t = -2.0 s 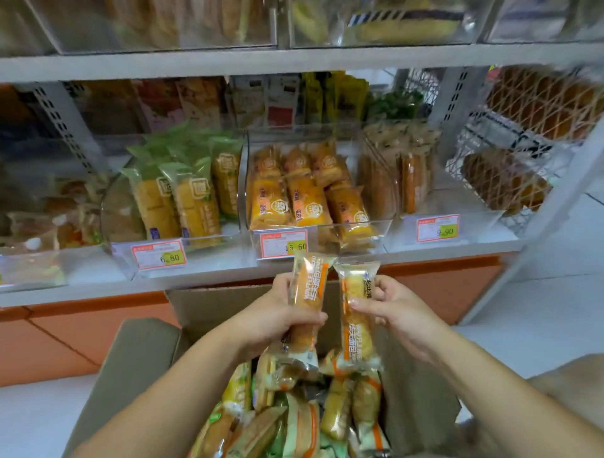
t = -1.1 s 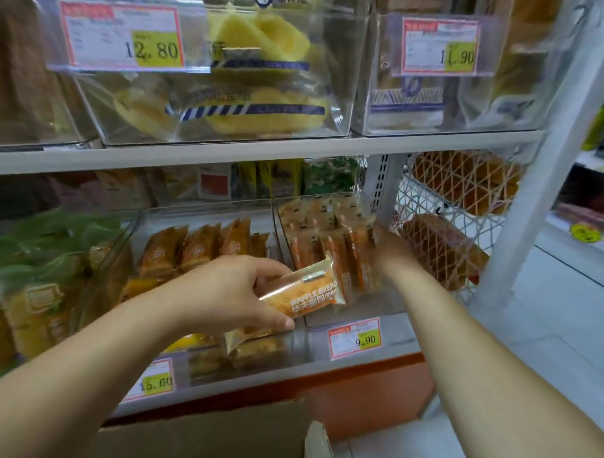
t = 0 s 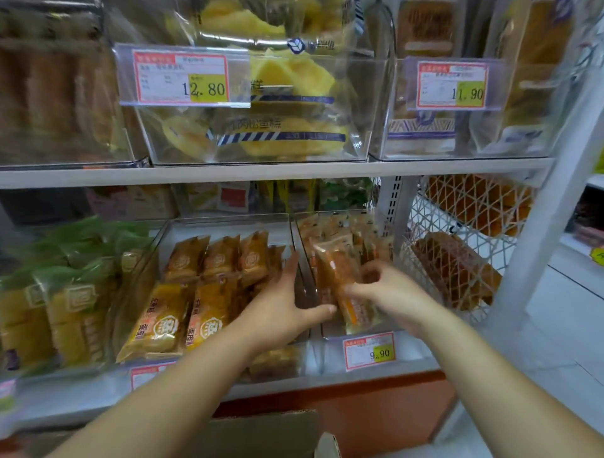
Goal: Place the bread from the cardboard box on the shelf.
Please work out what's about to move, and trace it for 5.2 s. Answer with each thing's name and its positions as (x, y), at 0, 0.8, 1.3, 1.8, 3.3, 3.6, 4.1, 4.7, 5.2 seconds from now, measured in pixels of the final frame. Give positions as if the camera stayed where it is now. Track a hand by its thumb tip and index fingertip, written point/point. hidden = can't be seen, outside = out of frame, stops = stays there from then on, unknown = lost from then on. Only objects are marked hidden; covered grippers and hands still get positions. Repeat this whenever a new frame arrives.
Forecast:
waffle bread pack with orange stripe: (344, 283) (325, 300) stops
waffle bread pack with orange stripe: hidden hidden hidden hidden outside outside (242, 444) (314, 345) (347, 291)
waffle bread pack with orange stripe: hidden hidden hidden hidden outside outside (388, 268) (378, 264) hidden
left hand: (336, 304)/(298, 243) (248, 401)/(266, 360) outside outside outside outside outside/(225, 415) (303, 356)/(285, 331) (349, 308)/(323, 284)
right hand: (337, 293)/(351, 273) (322, 297)/(339, 296) outside outside outside outside (356, 302)/(382, 264) (353, 316)/(358, 287) (392, 276)/(383, 263)

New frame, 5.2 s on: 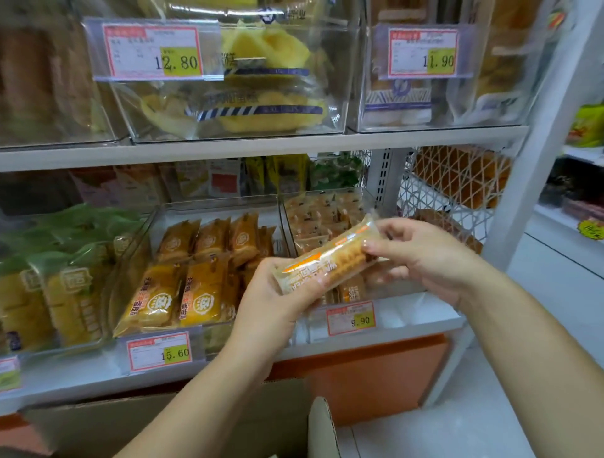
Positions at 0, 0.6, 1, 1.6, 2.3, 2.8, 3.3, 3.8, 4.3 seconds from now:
waffle bread pack with orange stripe: (328, 260) (373, 262) (374, 266) (375, 259) stops
left hand: (330, 274)/(307, 256) (352, 264)/(341, 227) (330, 250)/(326, 229) (237, 391)/(255, 370) outside outside outside outside outside
right hand: (371, 244)/(364, 234) (372, 243)/(363, 220) (375, 253)/(365, 218) (290, 353)/(285, 343) outside outside outside outside outside

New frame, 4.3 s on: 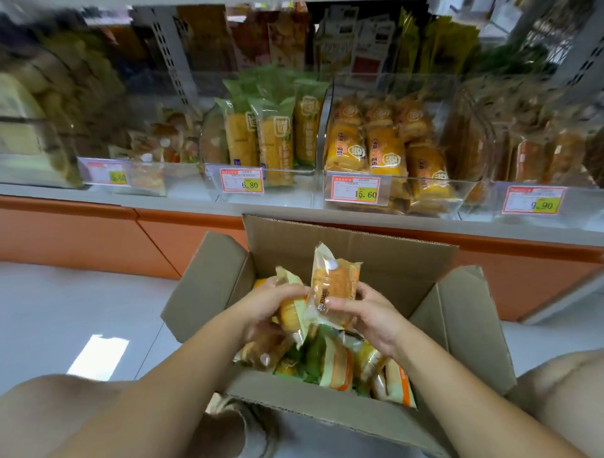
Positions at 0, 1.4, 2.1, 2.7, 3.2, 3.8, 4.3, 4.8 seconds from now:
round bun in cream and orange wrapper: (291, 307) (72, 147) (73, 168) (147, 84) (163, 98) (161, 108) stops
round bun in cream and orange wrapper: (333, 286) (109, 125) (181, 170) stops
left hand: (315, 289)/(305, 287) (68, 118)/(95, 128) (68, 128)/(87, 143) (119, 146)/(86, 135) (133, 163)/(105, 139) (136, 167)/(110, 141) (173, 175)/(155, 147) (296, 324)/(294, 297)
right hand: (323, 306)/(327, 286) (114, 129)/(125, 103) (184, 172)/(193, 155) (142, 94)/(158, 61) (155, 101)/(167, 87) (153, 103)/(167, 75) (171, 125)/(157, 98) (341, 319)/(343, 312)

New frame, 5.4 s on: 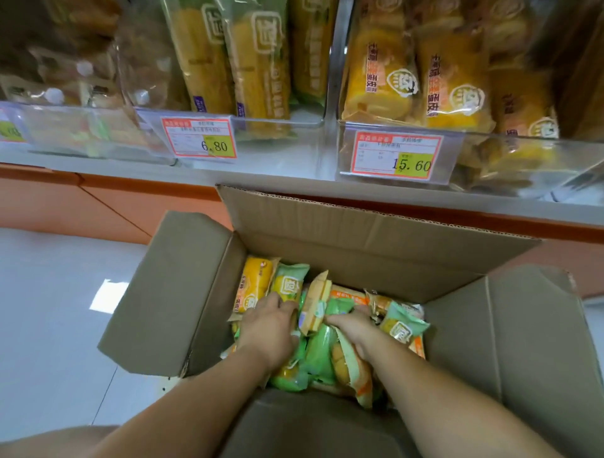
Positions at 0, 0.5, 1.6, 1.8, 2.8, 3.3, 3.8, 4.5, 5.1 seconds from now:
long bread in green wrapper: (326, 342) (354, 316) (322, 321) (315, 314) (22, 17) outside outside (161, 56) (176, 67)
long bread in green wrapper: (398, 330) hidden (377, 337) (381, 314) outside (309, 16) (309, 53) (308, 41) (308, 41)
left hand: (299, 328)/(297, 298) (346, 339)/(327, 289) (342, 348)/(316, 307) (327, 332)/(325, 321) (102, 46)/(131, 21) outside outside (148, 39)/outside (163, 50)/outside
right hand: (321, 318)/(352, 311) (344, 302)/(351, 290) (378, 325)/(388, 312) (395, 295)/(393, 284) outside outside (300, 14)/outside (138, 47)/outside (192, 97)/(225, 82)

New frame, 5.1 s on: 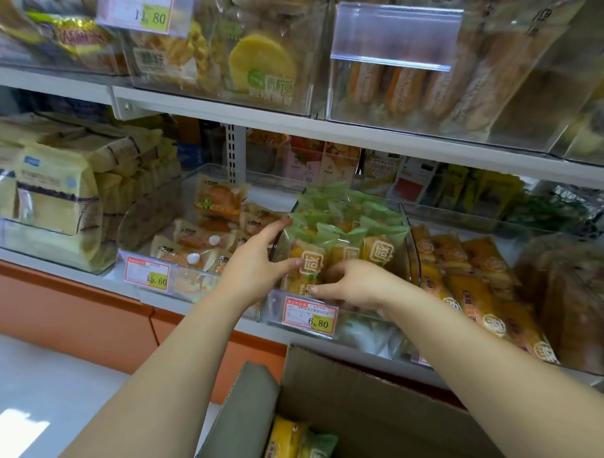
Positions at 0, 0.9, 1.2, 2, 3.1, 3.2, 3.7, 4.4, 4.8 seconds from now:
long bread in green wrapper: outside outside outside outside outside outside outside outside (356, 441)
left hand: (301, 258)/(291, 213) outside/(337, 434) outside outside/(327, 449) outside outside (384, 453)/outside outside (385, 449)/(375, 406)
right hand: (311, 287)/(323, 275) outside outside (337, 449)/(336, 421) outside outside outside/(438, 447) outside/(411, 441) outside

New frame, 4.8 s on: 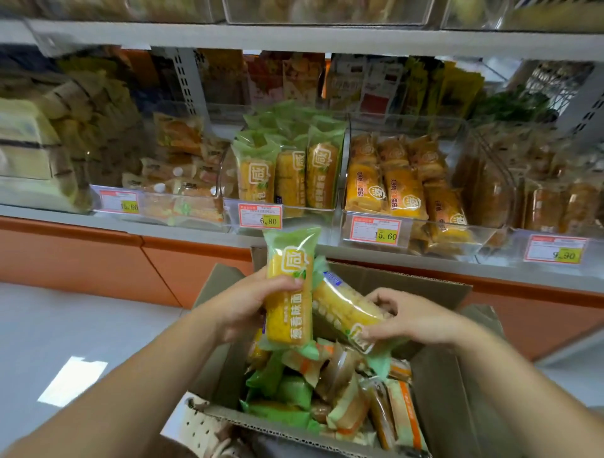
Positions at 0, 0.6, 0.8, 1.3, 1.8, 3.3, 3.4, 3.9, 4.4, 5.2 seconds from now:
long bread in green wrapper: (290, 291) (246, 238) (194, 197) (213, 191) (262, 175) (316, 185) (317, 189) (320, 193) stops
long bread in green wrapper: (347, 310) (324, 188) (295, 147) (290, 188) (300, 177) (286, 187) stops
round bun in cream and orange wrapper: (308, 361) (308, 361) (308, 361) (308, 361) (308, 361) (308, 361) (308, 361) (308, 361) (308, 361) (318, 351)
round bun in cream and orange wrapper: (348, 407) (348, 407) (348, 407) (348, 407) (348, 407) (348, 407) (348, 407) (348, 407) (348, 407) (366, 393)
left hand: (306, 290)/(309, 271) (246, 234)/(257, 218) (211, 190)/(213, 178) (227, 181)/(222, 173) (284, 165)/(280, 145) (283, 158)/(287, 145) (284, 159)/(289, 146) (284, 155)/(283, 127) (296, 343)/(311, 327) (327, 370)/(313, 335)
right hand: (358, 337)/(354, 307) (341, 174)/(345, 146) (298, 144)/(300, 109) (281, 180)/(289, 159) (252, 120)/(261, 104) (310, 169)/(317, 150) (311, 176)/(319, 156) (331, 170)/(339, 139) (381, 366)/(377, 359) (363, 380)/(359, 384)

